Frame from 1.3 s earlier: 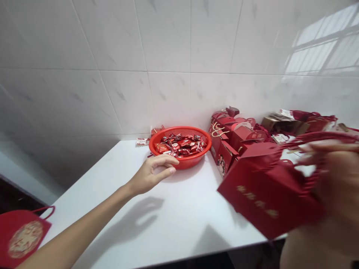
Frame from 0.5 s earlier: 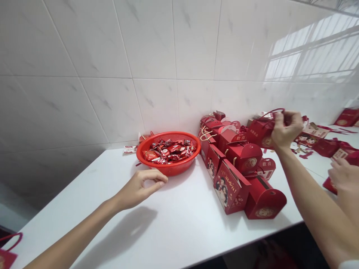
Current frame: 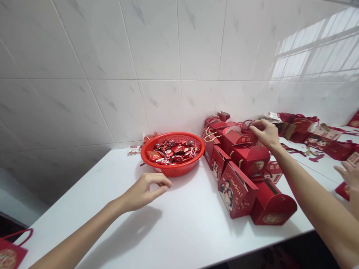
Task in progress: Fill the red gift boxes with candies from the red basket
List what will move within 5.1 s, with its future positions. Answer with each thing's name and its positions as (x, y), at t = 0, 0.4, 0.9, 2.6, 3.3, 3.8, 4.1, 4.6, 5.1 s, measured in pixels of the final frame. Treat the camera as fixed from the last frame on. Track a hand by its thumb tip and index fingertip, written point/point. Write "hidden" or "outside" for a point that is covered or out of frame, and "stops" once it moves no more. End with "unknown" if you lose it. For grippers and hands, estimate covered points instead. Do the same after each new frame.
right hand: (251, 127)/(252, 126) (264, 120)/(266, 119) (225, 195)/(217, 194) (169, 243)/(162, 253) (183, 198)/(180, 187) (176, 204)/(166, 200) (167, 201)/(159, 198) (166, 208)/(163, 191) (161, 212)/(164, 197)

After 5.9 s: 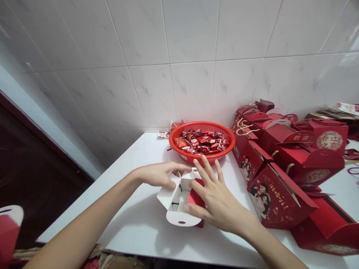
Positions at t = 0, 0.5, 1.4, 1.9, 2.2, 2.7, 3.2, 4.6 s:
small red gift box with white interior: (186, 198) (187, 191) (186, 189) (184, 189) (187, 189) (195, 184) (197, 181) (198, 185)
left hand: (172, 188)/(194, 173) (173, 185)/(189, 176) (190, 194)/(192, 178) (188, 210)/(193, 167) (193, 199)/(193, 167) (200, 185)/(195, 162) (206, 190)/(194, 170) (205, 185)/(199, 172)
right hand: (185, 206)/(191, 191) (187, 203)/(200, 175) (191, 203)/(202, 173) (195, 203)/(201, 168) (196, 194)/(201, 161) (195, 190)/(202, 161) (201, 190)/(210, 164) (202, 179)/(200, 164)

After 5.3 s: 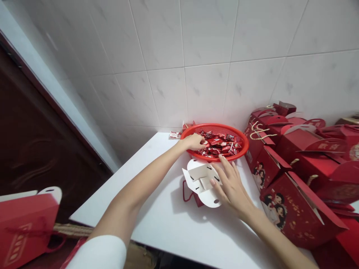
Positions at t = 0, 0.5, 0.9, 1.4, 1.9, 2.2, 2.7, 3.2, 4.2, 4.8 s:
red candy packet: hidden hidden hidden hidden hidden (197, 135) (228, 146) (236, 164) (236, 161) (242, 164)
red candy packet with white pattern: hidden hidden hidden hidden hidden hidden hidden hidden (202, 147) (229, 160)
left hand: (206, 147)/(204, 146) (209, 153)/(206, 147) (206, 153)/(207, 148) (202, 148)/(206, 148) (200, 136)/(205, 136) (199, 140)/(207, 134) (227, 158)/(237, 150) (231, 158)/(234, 151) (201, 153)/(203, 151) (228, 168)/(227, 160)
right hand: (212, 179)/(211, 164) (216, 177)/(213, 164) (217, 177)/(214, 164) (217, 176)/(216, 165) (217, 176)/(216, 165) (217, 176)/(215, 165) (233, 161)/(231, 158) (238, 162)/(240, 161) (239, 159)/(240, 155) (240, 158)/(238, 155)

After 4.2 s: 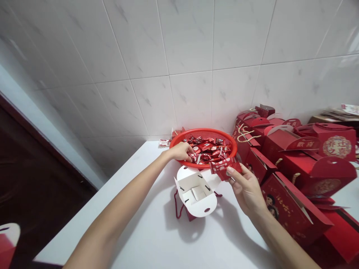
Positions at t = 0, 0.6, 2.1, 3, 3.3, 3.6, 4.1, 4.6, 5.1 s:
red candy packet: (225, 168) (231, 171) (234, 173) stops
red candy packet with white pattern: (192, 155) (218, 168) (219, 173) stops
left hand: (191, 162)/(193, 158) (218, 176)/(217, 168) (189, 160)/(194, 155) (193, 145)/(197, 138) (188, 144)/(194, 136) (186, 144)/(191, 141) (185, 140)/(189, 139) (196, 153)/(201, 146) (197, 162)/(208, 156)

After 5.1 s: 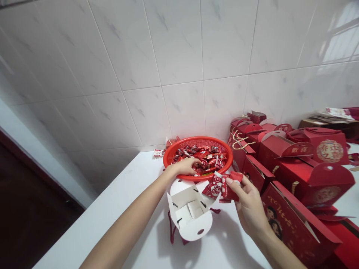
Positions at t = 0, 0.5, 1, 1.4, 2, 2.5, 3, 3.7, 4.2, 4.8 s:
small red gift box with white interior: (190, 213) (190, 213) (190, 213) (190, 213) (190, 213) (189, 214) (192, 217) (194, 219) (194, 221) (193, 226)
red candy packet: (232, 185) (232, 185) (232, 186) (231, 186) (229, 189) (225, 189) (206, 198) (190, 224) (190, 224) hidden
red candy packet with white pattern: (215, 187) (216, 187) (215, 188) (215, 188) (212, 192) (210, 191) (188, 218) hidden hidden hidden
red candy packet with gold emblem: hidden (196, 162) (194, 159) (192, 165) (189, 191) (190, 212) (190, 212) (190, 212) (190, 212) hidden
left hand: (193, 174)/(204, 166) (197, 157)/(197, 162) (194, 153)/(190, 157) (196, 154)/(191, 159) (198, 176)/(198, 183) (179, 196)/(182, 194) (177, 205)/(191, 191) (178, 209)/(190, 185) (181, 210)/(192, 192) (179, 216)/(194, 192)
right hand: (227, 176)/(224, 173) (226, 177)/(224, 173) (225, 177)/(223, 174) (225, 177)/(222, 174) (222, 181)/(221, 177) (221, 182)/(220, 176) (203, 192)/(202, 187) (214, 190)/(212, 182) (211, 202)/(209, 195) (203, 216)/(200, 213)

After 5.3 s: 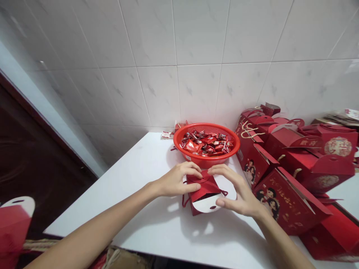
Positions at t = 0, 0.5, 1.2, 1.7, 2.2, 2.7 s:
left hand: (201, 186)/(204, 182) (204, 206)/(207, 182) (202, 188)/(201, 180) (202, 184)/(199, 173) stops
right hand: (214, 201)/(208, 175) (214, 180)/(209, 167) (206, 181)/(206, 170) (224, 175)/(223, 168) (221, 171)/(215, 171) (225, 176)/(224, 169)

